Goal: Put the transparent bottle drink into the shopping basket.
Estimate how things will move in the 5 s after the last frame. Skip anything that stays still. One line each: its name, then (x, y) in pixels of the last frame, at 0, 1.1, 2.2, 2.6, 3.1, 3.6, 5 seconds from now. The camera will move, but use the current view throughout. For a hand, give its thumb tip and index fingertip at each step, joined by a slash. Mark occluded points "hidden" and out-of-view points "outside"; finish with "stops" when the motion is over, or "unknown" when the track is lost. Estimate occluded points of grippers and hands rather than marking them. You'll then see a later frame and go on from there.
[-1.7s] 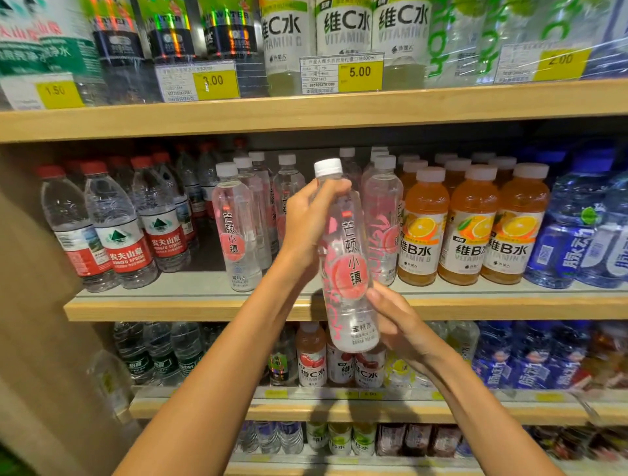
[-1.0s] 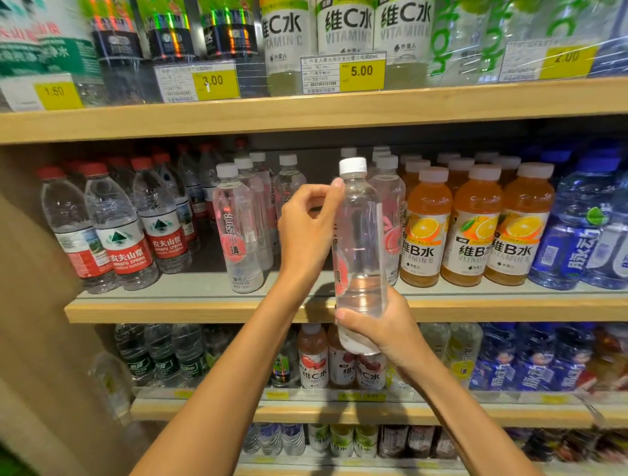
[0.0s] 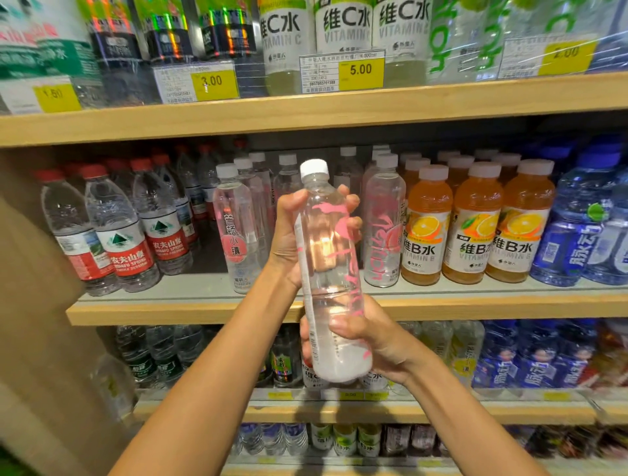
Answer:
clear bottle with pink peach label: (330, 273) (290, 233) (292, 218) (291, 214) stops
clear bottle with pink peach label: (348, 175) (348, 175) (348, 175) (348, 175) (348, 175) (342, 180) (336, 213)
left hand: (323, 190)/(358, 190) (319, 238)/(287, 214) (305, 253)/(291, 246) (301, 248)/(288, 249) (339, 230)/(337, 239) (359, 207)/(336, 199) (363, 187)/(359, 186)
right hand: (316, 327)/(298, 308) (319, 287)/(324, 268) (329, 299)/(331, 288) (334, 299)/(335, 289) (355, 298)/(354, 293) (354, 293)/(351, 292) (382, 248)/(348, 251)

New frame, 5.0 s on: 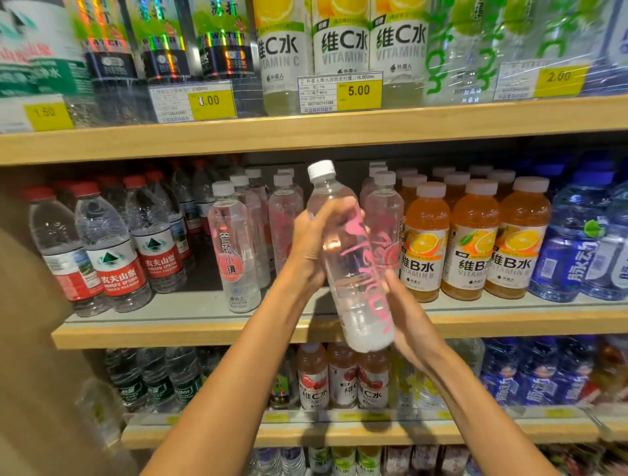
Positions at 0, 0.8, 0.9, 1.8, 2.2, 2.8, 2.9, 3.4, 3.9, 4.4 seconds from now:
clear bottle with pink peach label: (348, 257) (352, 273) (357, 279) outside outside outside outside outside outside outside
left hand: (362, 206)/(358, 204) (364, 212)/(360, 209) (369, 217)/(366, 214) outside outside outside outside outside outside outside
right hand: (382, 268)/(347, 270) (326, 319)/(341, 288) (328, 321)/(345, 284) outside outside outside outside outside outside outside

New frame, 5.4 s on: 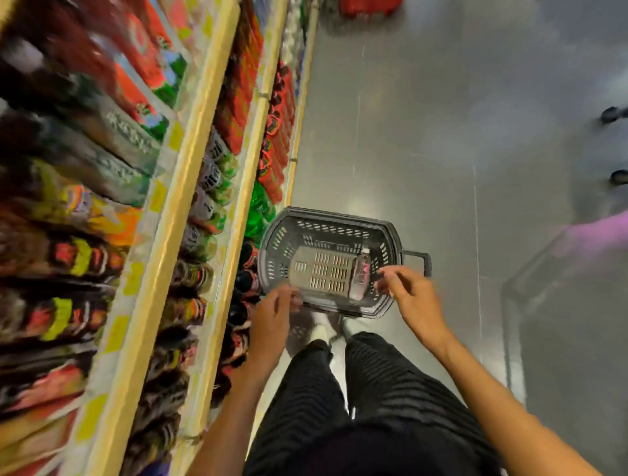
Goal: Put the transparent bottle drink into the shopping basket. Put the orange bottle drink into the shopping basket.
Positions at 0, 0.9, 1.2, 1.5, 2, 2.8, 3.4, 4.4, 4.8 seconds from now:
left hand: (285, 287)/(301, 294) outside outside outside outside outside unknown
right hand: (385, 273)/(375, 281) (265, 458)/outside outside outside outside outside unknown

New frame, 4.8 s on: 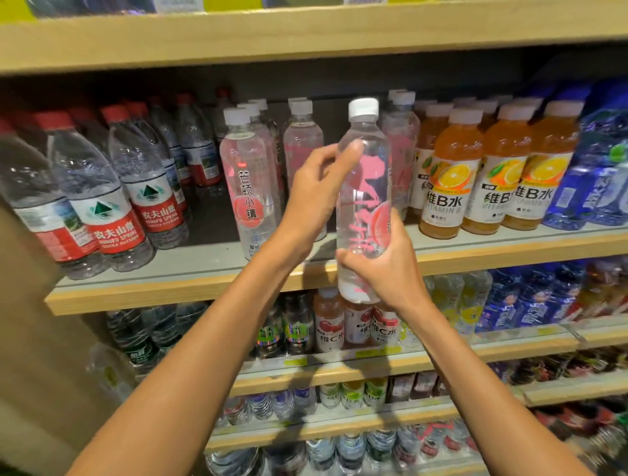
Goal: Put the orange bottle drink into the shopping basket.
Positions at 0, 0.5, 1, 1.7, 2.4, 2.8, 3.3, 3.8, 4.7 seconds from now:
clear bottle with pink peach label: (363, 201) (321, 189) (330, 183) (313, 197) (314, 215) (337, 180) (309, 187) (299, 183) (316, 178)
left hand: (356, 147)/(354, 151) (345, 98)/(357, 108) (333, 95)/(333, 118) (339, 121)/(330, 125) (327, 125)/(344, 131) (259, 186)/(267, 183) (229, 265)/(222, 263) (228, 265)/(220, 265) (370, 265)/(363, 255)
right hand: (335, 252)/(360, 218) (345, 245)/(300, 242) (315, 261)/(299, 244) (322, 248)/(305, 236) (293, 275)/(296, 251) (312, 230)/(330, 205) (291, 228)/(323, 207) (287, 224)/(318, 202) (385, 203)/(412, 189)

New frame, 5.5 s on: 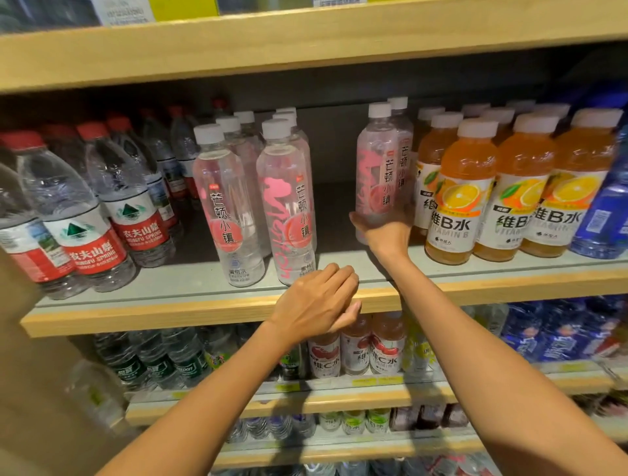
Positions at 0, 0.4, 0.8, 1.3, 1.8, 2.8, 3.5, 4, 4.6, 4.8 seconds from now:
clear bottle with pink peach label: (378, 175) (385, 182) (389, 243) (374, 292) (361, 298) (348, 275) (353, 264) (382, 204) (335, 185) (332, 184)
left hand: (359, 296)/(348, 280) (359, 293)/(346, 281) (348, 196)/(378, 206) (380, 210)/(379, 214) (356, 197)/(390, 196) (373, 199)/(368, 202) (333, 186)/(357, 198) (331, 305)/(340, 281) (330, 314)/(340, 283) (331, 312)/(339, 282)
right hand: (350, 212)/(390, 205) (357, 220)/(386, 214) (365, 301)/(381, 275) (370, 348)/(353, 300) (370, 368)/(326, 340) (369, 340)/(331, 297) (326, 329)/(335, 290) (357, 234)/(371, 209) (317, 226)/(323, 242) (316, 227)/(319, 235)

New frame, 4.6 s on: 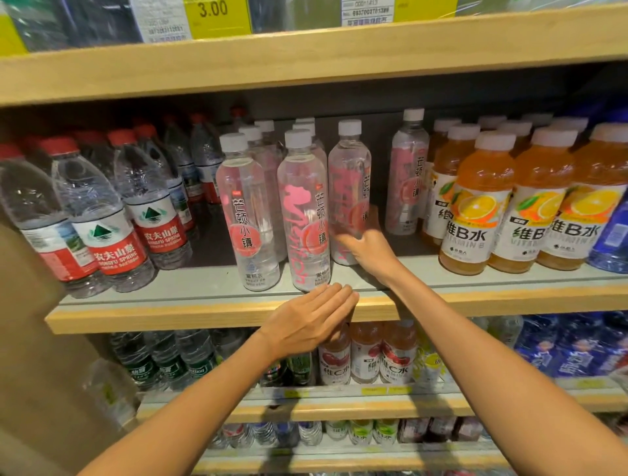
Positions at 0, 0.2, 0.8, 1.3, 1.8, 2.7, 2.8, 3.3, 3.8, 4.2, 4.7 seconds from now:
clear bottle with pink peach label: (349, 193) (351, 194) (347, 171) stops
clear bottle with pink peach label: (407, 174) (407, 174) (407, 174) (400, 168) (390, 167) (408, 217) (387, 236) (313, 269) (332, 262) (365, 278) outside
left hand: (344, 321)/(354, 291) (344, 319)/(353, 289) (390, 305)/(379, 285) (387, 304)/(378, 284) (386, 303)/(377, 283) (394, 191)/(367, 162) (415, 192)/(384, 157) (323, 177)/(346, 175) (341, 193)/(346, 182) (381, 236)/(377, 214) outside
right hand: (331, 233)/(337, 249) (331, 234)/(333, 242) (377, 219)/(419, 195) (374, 207)/(418, 187) (374, 211)/(394, 200) (379, 276)/(411, 243) (362, 301)/(391, 263) (317, 338)/(294, 302) (298, 339)/(313, 290) (328, 347)/(337, 312) outside

